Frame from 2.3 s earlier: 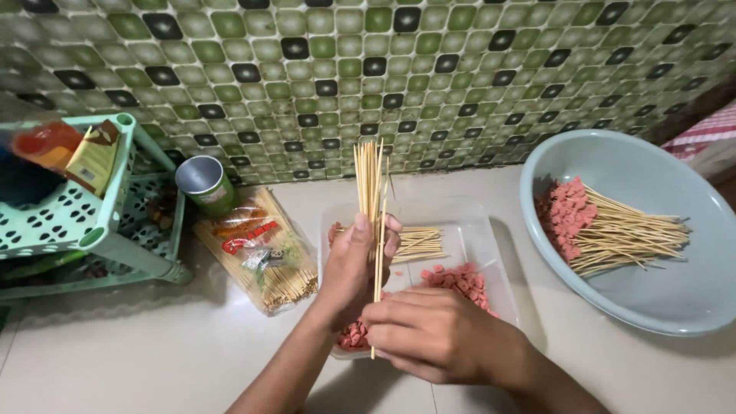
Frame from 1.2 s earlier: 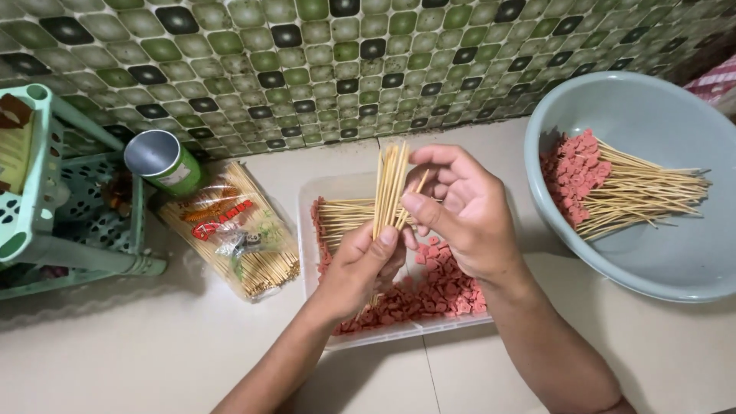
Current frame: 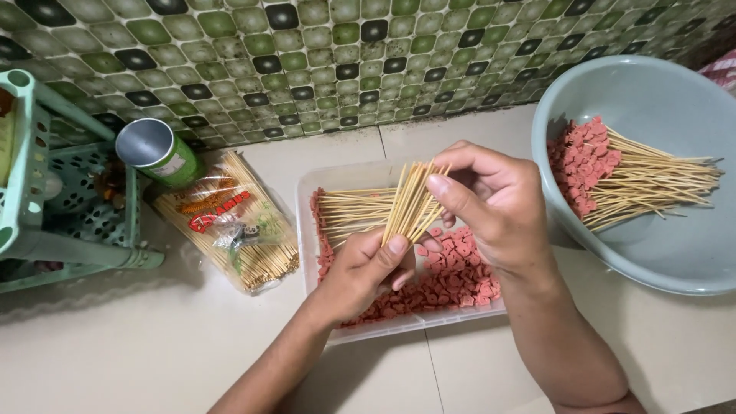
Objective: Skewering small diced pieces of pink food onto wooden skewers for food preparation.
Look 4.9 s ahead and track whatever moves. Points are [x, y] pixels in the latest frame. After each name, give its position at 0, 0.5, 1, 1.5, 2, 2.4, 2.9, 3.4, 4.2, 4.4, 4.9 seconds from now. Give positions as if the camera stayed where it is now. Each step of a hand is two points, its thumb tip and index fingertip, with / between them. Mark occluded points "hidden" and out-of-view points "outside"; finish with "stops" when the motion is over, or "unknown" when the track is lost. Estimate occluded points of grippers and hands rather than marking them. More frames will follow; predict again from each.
bundle of wooden skewers: [404, 221] [407, 224] [408, 223] [389, 202] [366, 207] [396, 214] [409, 221] [410, 221] [374, 211] [378, 206] [397, 216]
single wooden skewer: hidden hidden [433, 196] [586, 196] [374, 235] hidden hidden hidden hidden hidden hidden
single wooden skewer: hidden hidden hidden hidden hidden hidden [413, 202] [456, 181] [371, 235] hidden hidden
left hand: [406, 227]/[422, 267] [403, 237]/[429, 260] [405, 238]/[429, 259] [388, 228]/[406, 249] [379, 220]/[388, 246] [401, 236]/[409, 266] [410, 244]/[422, 267] [411, 248]/[424, 270] [361, 219]/[398, 245] [381, 228]/[392, 253] [399, 239]/[400, 267]
right hand: [432, 179]/[428, 174] [440, 180]/[438, 179] [457, 167]/[450, 164] outside [382, 337]/[386, 331] [454, 174]/[450, 146] [439, 167]/[436, 165] [496, 140]/[492, 134] [383, 329]/[380, 328] [393, 317]/[370, 318] [429, 179]/[431, 149]

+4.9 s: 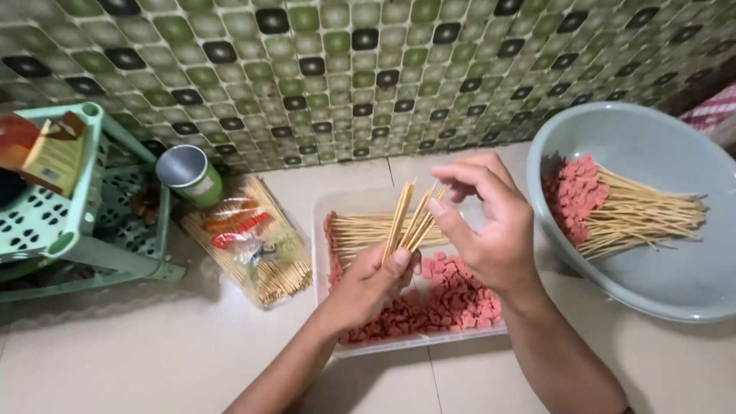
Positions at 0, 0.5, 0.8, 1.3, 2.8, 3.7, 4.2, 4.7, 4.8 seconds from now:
bundle of wooden skewers: [405, 232] [411, 238] [416, 240] [418, 241] [429, 252] [432, 250] [418, 238] [379, 208] [370, 187]
single wooden skewer: hidden hidden hidden hidden hidden [447, 234] [542, 245] [388, 258] hidden
left hand: [406, 252]/[406, 279] [408, 257]/[425, 282] [407, 257]/[429, 282] [406, 255]/[434, 283] [419, 266]/[435, 291] [421, 267]/[433, 289] [407, 257]/[426, 283] [392, 219]/[396, 266] [376, 199]/[387, 254]
right hand: [433, 198]/[435, 173] [421, 211]/[422, 189] [419, 213]/[419, 204] [424, 214]/[422, 207] [449, 228]/[451, 224] [469, 211]/[471, 211] [693, 269]/[696, 258] [391, 365]/[384, 360] [386, 349]/[378, 345]

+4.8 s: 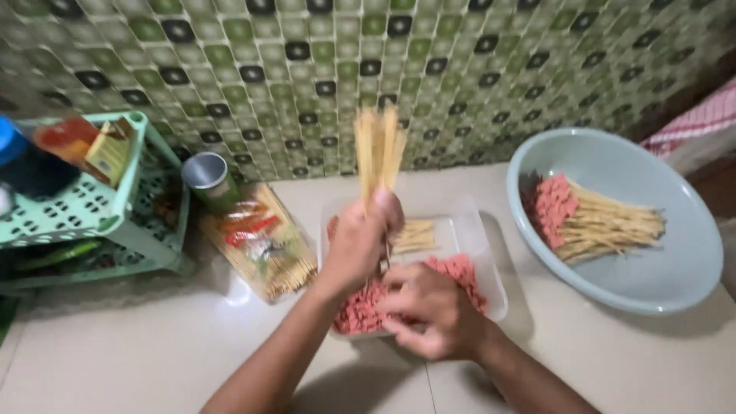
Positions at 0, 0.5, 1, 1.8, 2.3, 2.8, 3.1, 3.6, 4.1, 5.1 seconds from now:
bundle of wooden skewers: [376, 178] [398, 197] [434, 225] [446, 235] [469, 306] [411, 340] [409, 347] [371, 319] [431, 268] [431, 255]
left hand: [381, 188]/[389, 235] [435, 219]/[434, 244] [443, 268]/[429, 283] [448, 286]/[440, 303] [435, 362]/[421, 265] [445, 343]/[415, 351] [438, 341]/[406, 354] [400, 311]/[392, 351] [347, 289]/[358, 284] [381, 244]/[381, 238]
right hand: [386, 317]/[380, 311] [450, 252]/[422, 246] [439, 244]/[418, 228] [421, 252]/[408, 267] [434, 332]/[427, 332] [422, 356]/[419, 359] [412, 362]/[411, 368] [395, 364]/[398, 371] [442, 291]/[432, 281] [441, 278]/[433, 262]

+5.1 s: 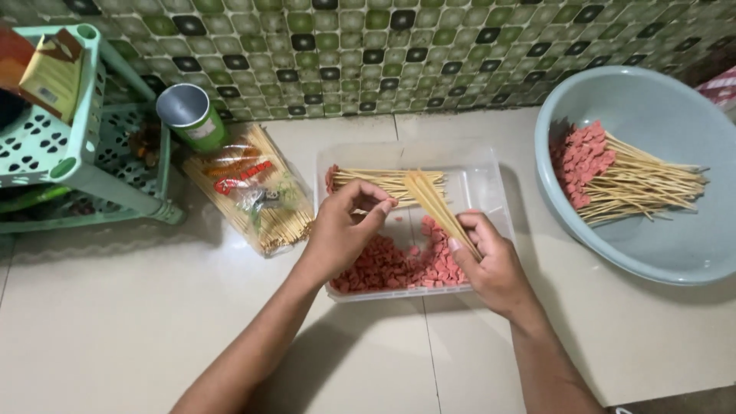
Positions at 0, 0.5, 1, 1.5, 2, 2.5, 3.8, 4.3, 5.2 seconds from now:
bundle of wooden skewers: [444, 219] [442, 224] [441, 224] [440, 224] [440, 224] [427, 197] [381, 175] [399, 182] [414, 219]
left hand: [389, 205]/[388, 198] [385, 197]/[381, 191] [386, 200]/[381, 192] [390, 203]/[383, 195] [393, 206]/[386, 201] [411, 287]/[409, 275] [409, 290]/[403, 282] [384, 272]/[395, 257] [363, 253]/[371, 245]
right hand: [453, 244]/[446, 226] [453, 248]/[448, 239] [448, 248]/[445, 239] [449, 247]/[444, 239] [449, 247]/[443, 239] [444, 220]/[441, 213] [398, 180]/[391, 171] [418, 207]/[419, 202] [437, 238]/[429, 232]

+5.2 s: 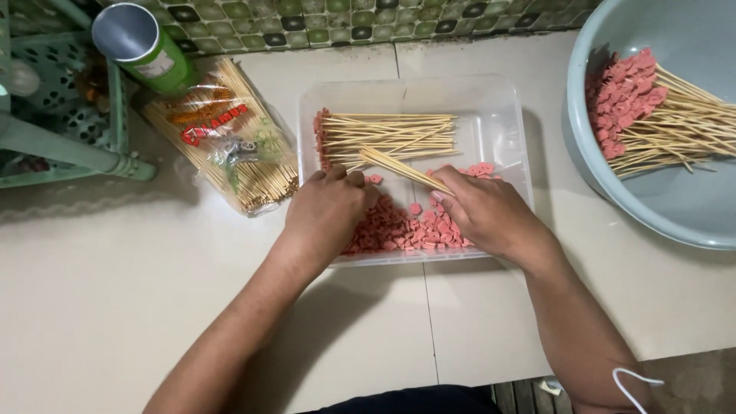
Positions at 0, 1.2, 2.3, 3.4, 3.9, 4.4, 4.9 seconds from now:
bundle of wooden skewers: [414, 175] [445, 180] [456, 169] [447, 174] stops
diced pink food piece: hidden [363, 138] hidden [368, 137] [369, 139] [372, 140] [385, 145]
left hand: [357, 212]/[365, 204] [363, 152]/[356, 125] [359, 205]/[363, 197] [373, 146]/[367, 124] [377, 144]/[371, 127] [378, 148]/[370, 135] [385, 158]/[378, 146]
right hand: [440, 197]/[431, 190] [448, 196]/[448, 182] [464, 189]/[466, 177] [452, 196]/[450, 187] [459, 191]/[453, 186] stops

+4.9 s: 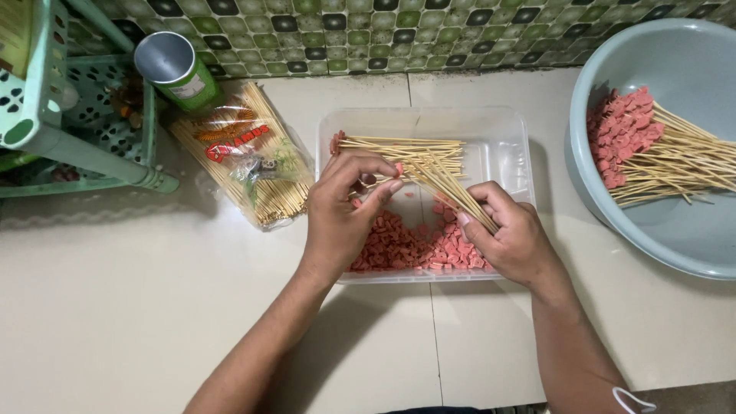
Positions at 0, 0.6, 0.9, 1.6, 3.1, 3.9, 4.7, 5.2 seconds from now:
bundle of wooden skewers: [459, 198] [456, 192] [440, 162] [381, 144] [456, 175] [474, 166] [475, 185] [461, 192]
diced pink food piece: [399, 169] [385, 175] [374, 157] hidden hidden hidden hidden hidden
left hand: [399, 181]/[393, 170] [385, 175]/[380, 159] [394, 241]/[396, 232] [402, 265]/[401, 260] [388, 222]/[404, 219] [413, 227]/[420, 219] [386, 164]/[396, 144] [385, 162]/[398, 147]
right hand: [468, 218]/[462, 206] [464, 211]/[459, 213] [455, 192]/[454, 182] [414, 157]/[409, 155] [467, 205]/[464, 205] [479, 194]/[477, 203] [477, 208]/[477, 197] [472, 214]/[468, 205]

